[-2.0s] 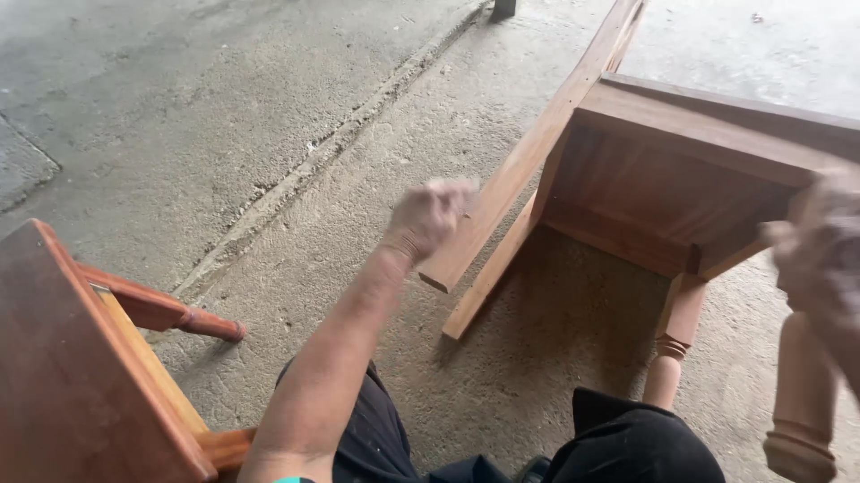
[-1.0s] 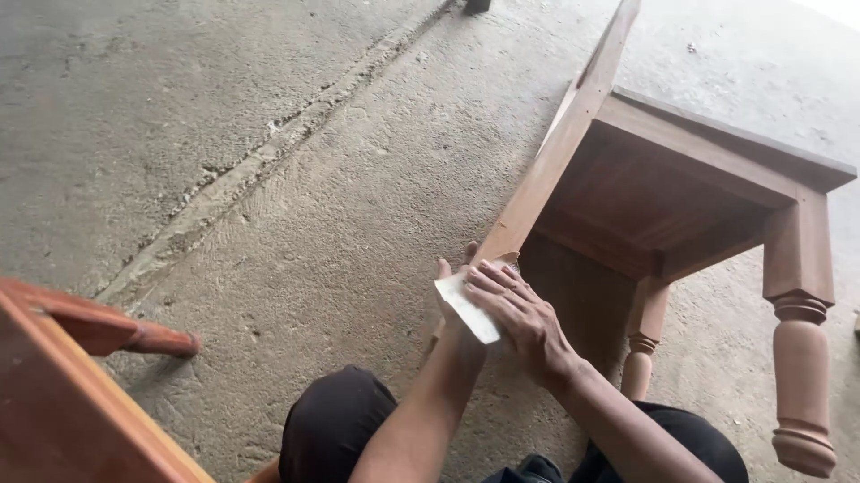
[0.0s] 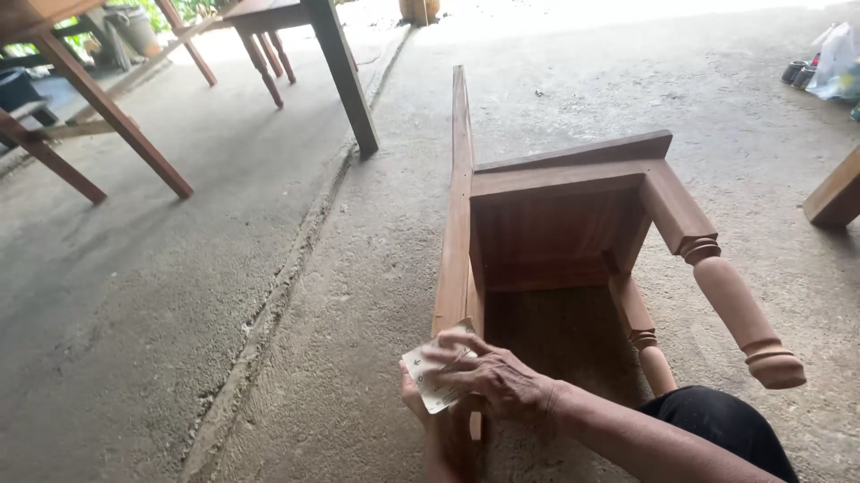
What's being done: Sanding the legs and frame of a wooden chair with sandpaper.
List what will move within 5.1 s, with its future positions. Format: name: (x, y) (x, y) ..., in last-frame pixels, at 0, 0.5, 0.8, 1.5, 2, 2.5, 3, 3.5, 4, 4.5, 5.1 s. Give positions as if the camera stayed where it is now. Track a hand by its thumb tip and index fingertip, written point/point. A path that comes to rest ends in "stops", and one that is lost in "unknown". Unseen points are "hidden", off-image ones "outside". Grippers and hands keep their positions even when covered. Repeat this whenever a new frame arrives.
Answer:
folded sheet of sandpaper: (437, 369) (436, 348) (432, 354) (418, 351) (434, 361) (429, 358) (439, 285) (476, 283) (472, 384) stops
left hand: (405, 366)/(437, 342) (409, 360)/(429, 337) (416, 356)/(444, 332) (405, 343)/(440, 320) (410, 349)/(442, 323) (403, 350)/(438, 334) (383, 361)/(399, 350) (423, 326)/(410, 320) (426, 321)/(434, 323) (425, 320)/(442, 330) (426, 319)/(443, 329)
right hand: (454, 408)/(426, 381) (441, 375)/(425, 366) (444, 381)/(425, 377) (432, 388)/(419, 381) (443, 392)/(428, 387) (445, 389)/(429, 383) (426, 314)/(417, 300) (462, 304)/(459, 289) (466, 388)/(461, 363) (461, 380)/(447, 385) (461, 382)/(442, 388)

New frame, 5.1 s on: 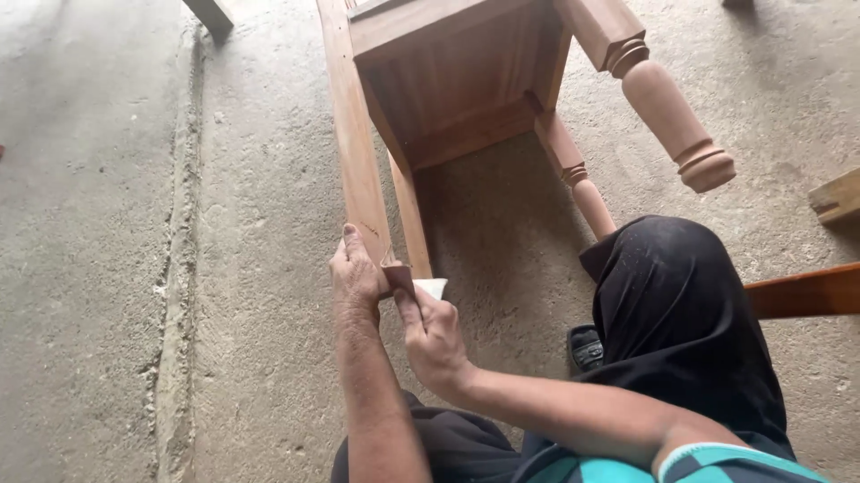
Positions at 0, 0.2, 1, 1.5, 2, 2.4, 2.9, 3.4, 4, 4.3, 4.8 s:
folded sheet of sandpaper: (411, 282) (410, 259) (459, 276) (411, 249) (443, 257) (434, 258) (414, 265) (398, 258) (416, 222) (420, 233) (413, 237)
left hand: (345, 224)/(370, 227) (347, 227)/(366, 229) (345, 228)/(361, 227) (345, 229)/(371, 231) (361, 160)/(309, 161) (380, 140)/(337, 128) (379, 129)/(337, 124) stops
right hand: (400, 281)/(382, 292) (399, 263)/(386, 275) (436, 294)/(413, 300) (400, 276)/(389, 251) (451, 263)/(432, 268) (441, 254)/(421, 266) (408, 255)/(400, 285) (395, 236)/(390, 263) (399, 210)/(397, 222) (406, 223)/(402, 236) (400, 229)/(406, 233)

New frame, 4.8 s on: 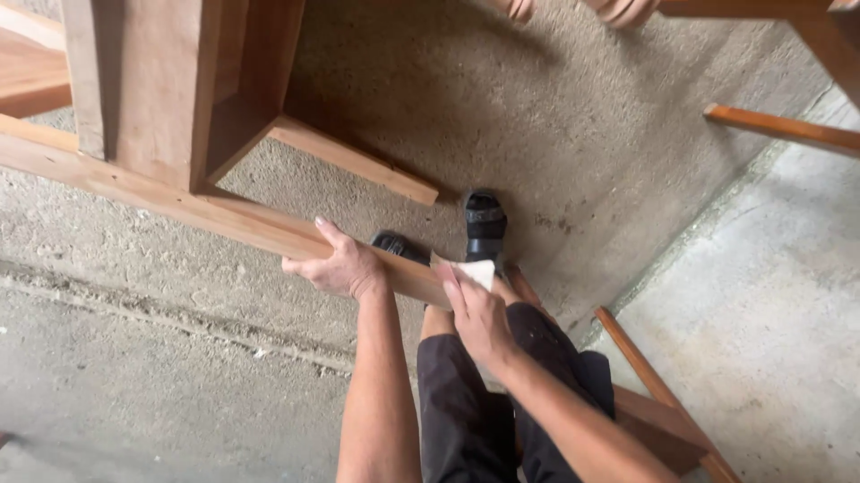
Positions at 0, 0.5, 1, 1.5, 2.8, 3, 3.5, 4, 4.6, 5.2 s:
folded sheet of sandpaper: (462, 272) (468, 273) (463, 269) (466, 281) (337, 242) (380, 235) (301, 248) (260, 257) (229, 247) (242, 227)
left hand: (319, 215)/(284, 249) (264, 202)/(242, 231) (222, 189)/(235, 214) (220, 178)/(232, 204) (235, 202)/(255, 195) (172, 250)/(126, 237) (54, 151)/outside (38, 150)/(25, 124) (28, 156)/(28, 123) (32, 150)/(18, 119)
right hand: (454, 282)/(448, 268) (456, 284)/(445, 267) (454, 281)/(455, 272) (452, 278)/(445, 263) (348, 265)/(356, 252) (380, 262)/(382, 241) (301, 260)/(291, 244) (229, 265)/(212, 255) (200, 254)/(178, 236) (205, 229)/(191, 211)

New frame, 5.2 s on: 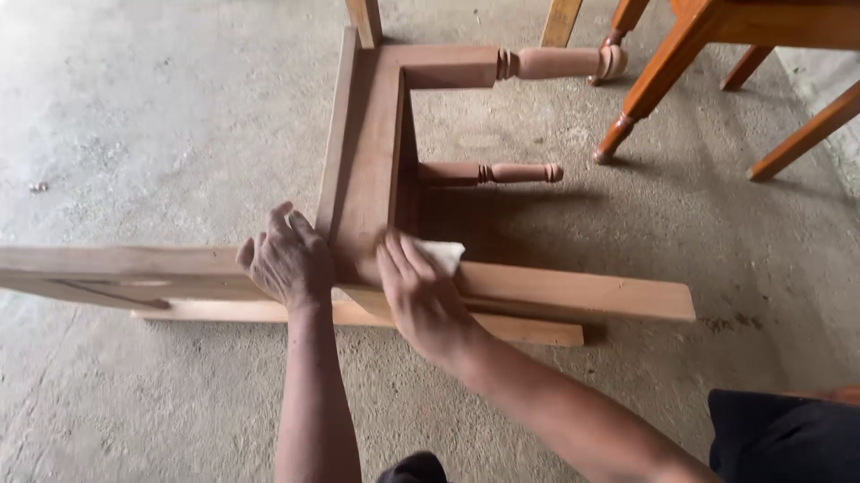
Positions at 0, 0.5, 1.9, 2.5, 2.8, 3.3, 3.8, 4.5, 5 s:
folded sheet of sandpaper: (430, 254) (422, 251) (438, 268) (418, 282) (514, 296) (498, 304) (396, 297) (293, 280) (281, 286)
left hand: (293, 213)/(288, 204) (296, 217)/(292, 208) (302, 215)/(301, 220) (280, 228)/(279, 256) (267, 228)/(270, 254) (215, 234)/(231, 246) (209, 232)/(227, 244) stops
right hand: (398, 267)/(389, 244) (398, 273)/(390, 257) (412, 292)/(401, 259) (414, 310)/(380, 297) (500, 309)/(464, 316) (486, 325)/(456, 329) (379, 320)/(361, 326) (313, 314)/(307, 318) (296, 312)/(281, 326)

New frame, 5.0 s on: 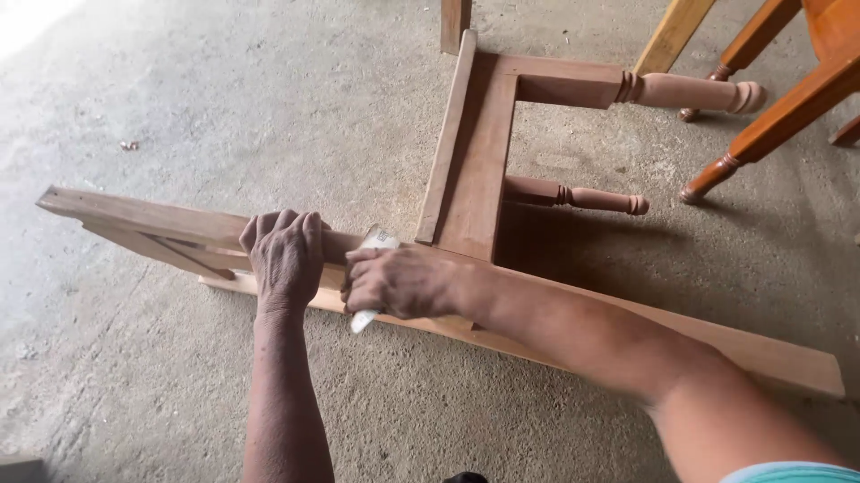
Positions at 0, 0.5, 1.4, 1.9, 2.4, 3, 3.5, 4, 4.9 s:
folded sheet of sandpaper: (370, 275) (460, 256) (451, 265) (473, 274) (612, 304) (688, 332) (726, 338) (727, 336) (681, 328)
left hand: (307, 213)/(318, 228) (320, 194)/(319, 220) (326, 204)/(318, 224) (304, 221)/(300, 239) (450, 208)/(416, 224) (438, 211)/(403, 227) (432, 213)/(400, 228) (428, 216)/(398, 229) (428, 207)/(398, 231)
right hand: (380, 304)/(365, 316) (445, 287)/(426, 264) (433, 283)/(416, 268) (447, 301)/(434, 281) (584, 327)/(582, 311) (663, 351)/(656, 338) (694, 363)/(687, 348) (696, 353)/(691, 342) (653, 361)/(646, 342)

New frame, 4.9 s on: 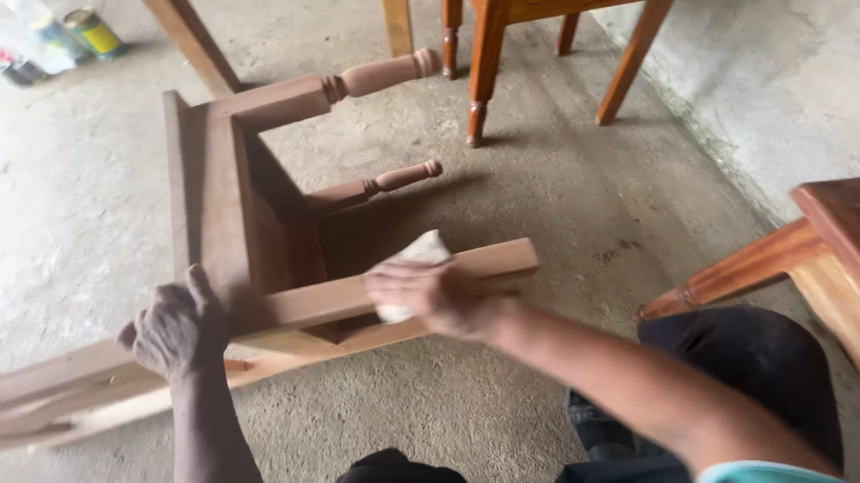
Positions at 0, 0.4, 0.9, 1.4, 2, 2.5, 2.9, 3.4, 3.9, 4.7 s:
folded sheet of sandpaper: (413, 271) (360, 276) (339, 277) (422, 298) (430, 292) (434, 294) (371, 305) (312, 320) (302, 323) (319, 287)
left hand: (186, 268)/(181, 299) (193, 266)/(188, 298) (188, 267)/(188, 299) (190, 269)/(188, 299) (189, 270)/(184, 301) (193, 276)/(187, 306) (189, 273)/(183, 302) (183, 277)/(184, 312) (183, 278)/(188, 314) (223, 278)/(194, 275)
right hand: (403, 307)/(393, 295) (349, 314)/(340, 301) (349, 313)/(335, 302) (448, 306)/(446, 294) (462, 300)/(439, 318) (458, 319)/(436, 330) (399, 326)/(383, 334) (350, 338)/(338, 349) (341, 345)/(323, 355) (293, 284)/(281, 285)

